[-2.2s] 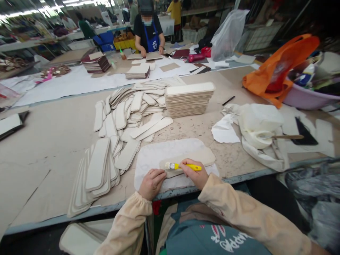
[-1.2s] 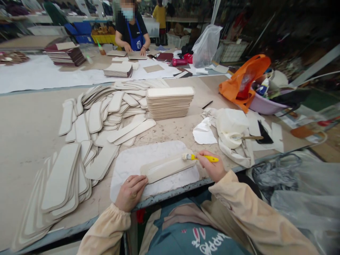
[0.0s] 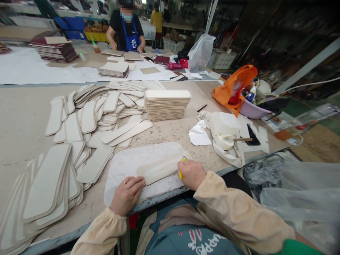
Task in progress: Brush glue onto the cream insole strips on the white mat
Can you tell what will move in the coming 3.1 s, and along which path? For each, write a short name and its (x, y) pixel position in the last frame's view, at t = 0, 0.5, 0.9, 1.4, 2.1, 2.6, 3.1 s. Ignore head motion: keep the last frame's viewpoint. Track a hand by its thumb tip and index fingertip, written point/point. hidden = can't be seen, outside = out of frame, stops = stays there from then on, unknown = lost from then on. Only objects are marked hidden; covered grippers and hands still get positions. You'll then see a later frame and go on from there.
yellow-handled glue brush: (182, 166) (168, 174) (182, 168) (178, 172) (165, 174) (206, 159) (169, 180)
right hand: (182, 170)/(182, 171) (167, 173)/(166, 179) (182, 166)/(181, 172) (173, 172)/(173, 177) (166, 173)/(165, 177) (204, 157)/(203, 161) (169, 186)/(170, 184)

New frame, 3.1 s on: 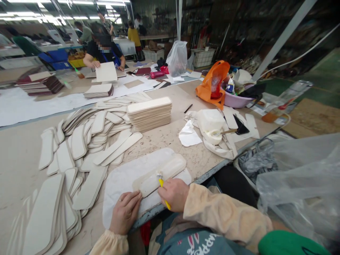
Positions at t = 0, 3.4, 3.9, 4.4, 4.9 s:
yellow-handled glue brush: (163, 188) hidden hidden (197, 180) (187, 156)
cream insole strip: hidden hidden hidden (174, 209) (163, 176)
left hand: (139, 200)/(143, 195) (131, 164)/(132, 161) unknown

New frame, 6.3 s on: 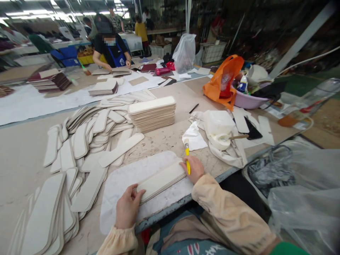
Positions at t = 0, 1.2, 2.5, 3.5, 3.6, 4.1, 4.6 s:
yellow-handled glue brush: (188, 159) (190, 160) (215, 151) (210, 146) (209, 147) (192, 155) (188, 156)
beige rounded backing strip: (163, 183) (162, 181) (193, 205) (190, 193) (188, 190) (167, 184) (161, 179)
cream insole strip: (161, 180) (160, 179) (191, 201) (189, 191) (187, 188) (167, 183) (161, 177)
left hand: (142, 189)/(138, 187) (145, 187)/(139, 178) (187, 187)/(182, 195) (179, 218)/(184, 199) (173, 215)/(176, 198) (144, 201)/(149, 187) (138, 187)/(138, 180)
right hand: (182, 163)/(183, 163) (183, 167)/(189, 164) (203, 163)/(213, 158) (201, 152)/(208, 149) (199, 153)/(206, 149) (185, 160)/(190, 158) (182, 162)/(186, 160)

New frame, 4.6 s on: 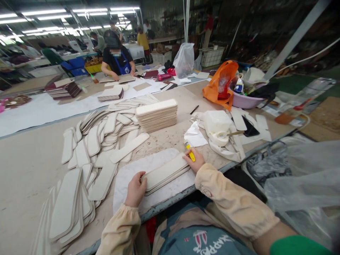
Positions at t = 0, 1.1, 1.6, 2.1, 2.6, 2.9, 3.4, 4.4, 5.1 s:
yellow-handled glue brush: (190, 152) (183, 161) (183, 161) (187, 157) (197, 157) (199, 158) (197, 158) (199, 160) (193, 164)
beige rounded backing strip: (166, 172) (165, 176) (163, 176) (166, 172) (188, 183) (191, 185) (192, 190) (180, 171) (175, 174)
cream insole strip: (166, 171) (165, 174) (163, 175) (166, 170) (187, 182) (191, 184) (192, 189) (180, 170) (175, 173)
left hand: (146, 179)/(145, 174) (156, 197)/(151, 183) (144, 189)/(141, 186) (149, 174)/(145, 171) (176, 160)/(170, 157) (178, 160)/(172, 156) (177, 157)/(174, 159) (156, 151)/(159, 148) (150, 160)/(148, 160)
right hand: (185, 157)/(188, 155) (184, 169)/(183, 170) (184, 169)/(183, 169) (182, 171)/(188, 167) (190, 169)/(199, 166) (192, 169)/(201, 167) (190, 167)/(198, 165) (192, 174)/(200, 164) (190, 173)/(195, 169)

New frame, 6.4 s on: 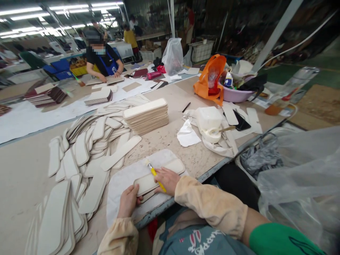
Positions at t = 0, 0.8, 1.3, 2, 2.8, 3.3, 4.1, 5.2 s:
yellow-handled glue brush: (156, 176) (178, 157) (213, 143) (214, 146) (208, 130) (170, 89) (188, 120) (240, 136)
beige rounded backing strip: (159, 178) (158, 173) (174, 161) (175, 165) (173, 160) (145, 109) stops
cream insole strip: (159, 176) (158, 172) (175, 162) (175, 165) (174, 159) (145, 106) (145, 109) (145, 109)
left hand: (141, 185)/(140, 192) (141, 177)/(139, 185) (139, 169)/(138, 168) (137, 170)/(137, 166) (142, 167)/(147, 169) (123, 107)/(120, 109) (144, 174)/(139, 161) (143, 202)/(144, 198)
right hand: (156, 194)/(156, 182) (177, 171)/(181, 164) (205, 152)/(213, 146) (205, 153)/(215, 149) (201, 136)/(209, 135) (164, 91)/(167, 92) (185, 125)/(187, 123) (236, 133)/(235, 135)

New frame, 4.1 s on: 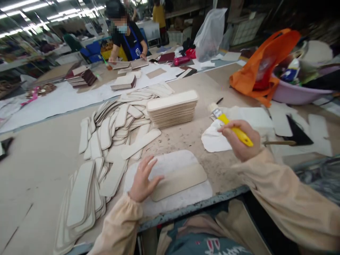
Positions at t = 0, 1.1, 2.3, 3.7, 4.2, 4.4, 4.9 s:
yellow-handled glue brush: (231, 125) (311, 160) (317, 172) (197, 182) (183, 183) (210, 175) (174, 195)
left hand: (161, 175)/(158, 160) (157, 200)/(158, 196) (153, 202)/(156, 197) stops
right hand: (226, 130)/(227, 127) (307, 156)/(299, 156) (305, 163)/(296, 164) (194, 179)/(195, 181) (183, 178)/(185, 183) (207, 171)/(208, 177) (173, 199)/(174, 201)

